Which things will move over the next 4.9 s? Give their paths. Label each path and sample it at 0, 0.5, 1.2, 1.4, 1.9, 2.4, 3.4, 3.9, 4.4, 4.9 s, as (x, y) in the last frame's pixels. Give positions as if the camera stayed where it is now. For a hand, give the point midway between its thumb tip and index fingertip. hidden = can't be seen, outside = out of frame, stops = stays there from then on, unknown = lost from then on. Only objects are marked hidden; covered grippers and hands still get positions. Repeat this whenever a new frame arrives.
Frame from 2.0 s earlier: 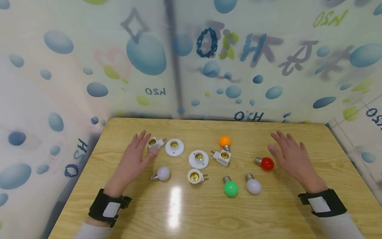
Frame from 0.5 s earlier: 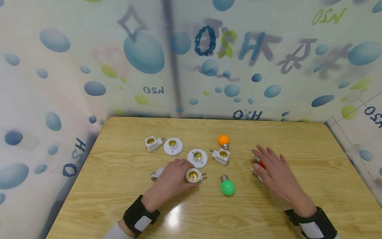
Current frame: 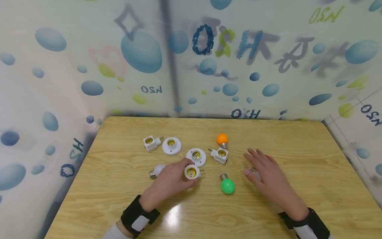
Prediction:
round white plug-in bulb socket: (192, 172) (193, 163) (197, 161) (198, 162) (199, 163) (199, 163) (201, 156) (201, 156) (203, 158) (204, 160)
green light bulb: (227, 185) (227, 185) (226, 185) (227, 179) (223, 161) (214, 160) (212, 155) (211, 155) (215, 156) (216, 158)
left hand: (192, 173) (194, 164) (196, 163) (196, 164) (197, 164) (198, 165) (202, 157) (201, 156) (204, 159) (205, 161)
right hand: (241, 163) (222, 178) (220, 186) (222, 181) (218, 163) (208, 160) (209, 157) (208, 157) (212, 159) (213, 160)

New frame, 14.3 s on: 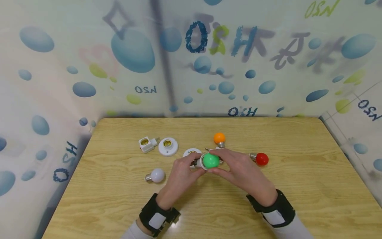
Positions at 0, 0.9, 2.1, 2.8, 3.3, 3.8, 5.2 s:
round white plug-in bulb socket: (201, 162) (203, 164) (201, 162) (200, 161) (200, 160) (199, 161) (234, 135)
green light bulb: (211, 161) (211, 162) (209, 160) (208, 160) (209, 158) (209, 159) (240, 130)
left hand: (203, 164) (205, 165) (205, 162) (204, 161) (204, 160) (203, 161) (184, 159)
right hand: (207, 164) (206, 166) (202, 162) (202, 162) (203, 161) (201, 160) (235, 130)

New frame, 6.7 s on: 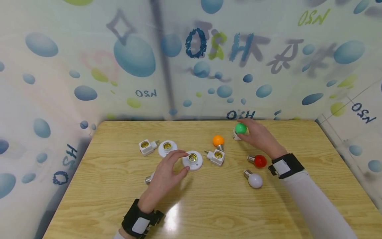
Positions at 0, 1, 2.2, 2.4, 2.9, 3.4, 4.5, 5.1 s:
square white plug-in bulb socket: (216, 157) (216, 157) (213, 172) (211, 175) stops
right hand: (235, 128) (216, 157) (213, 173) (211, 176) (210, 177) (212, 175) (247, 179) (246, 182)

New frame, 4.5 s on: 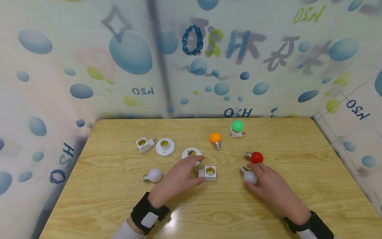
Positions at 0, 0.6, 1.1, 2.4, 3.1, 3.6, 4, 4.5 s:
square white plug-in bulb socket: (208, 173) (209, 173) (209, 173) (199, 166) stops
white light bulb: (249, 177) (249, 177) (246, 173) (214, 165) stops
left hand: (201, 168) (205, 174) (205, 175) (198, 168) (199, 168) stops
right hand: (243, 176) (243, 178) (241, 175) (211, 169) (208, 169) (210, 167) stops

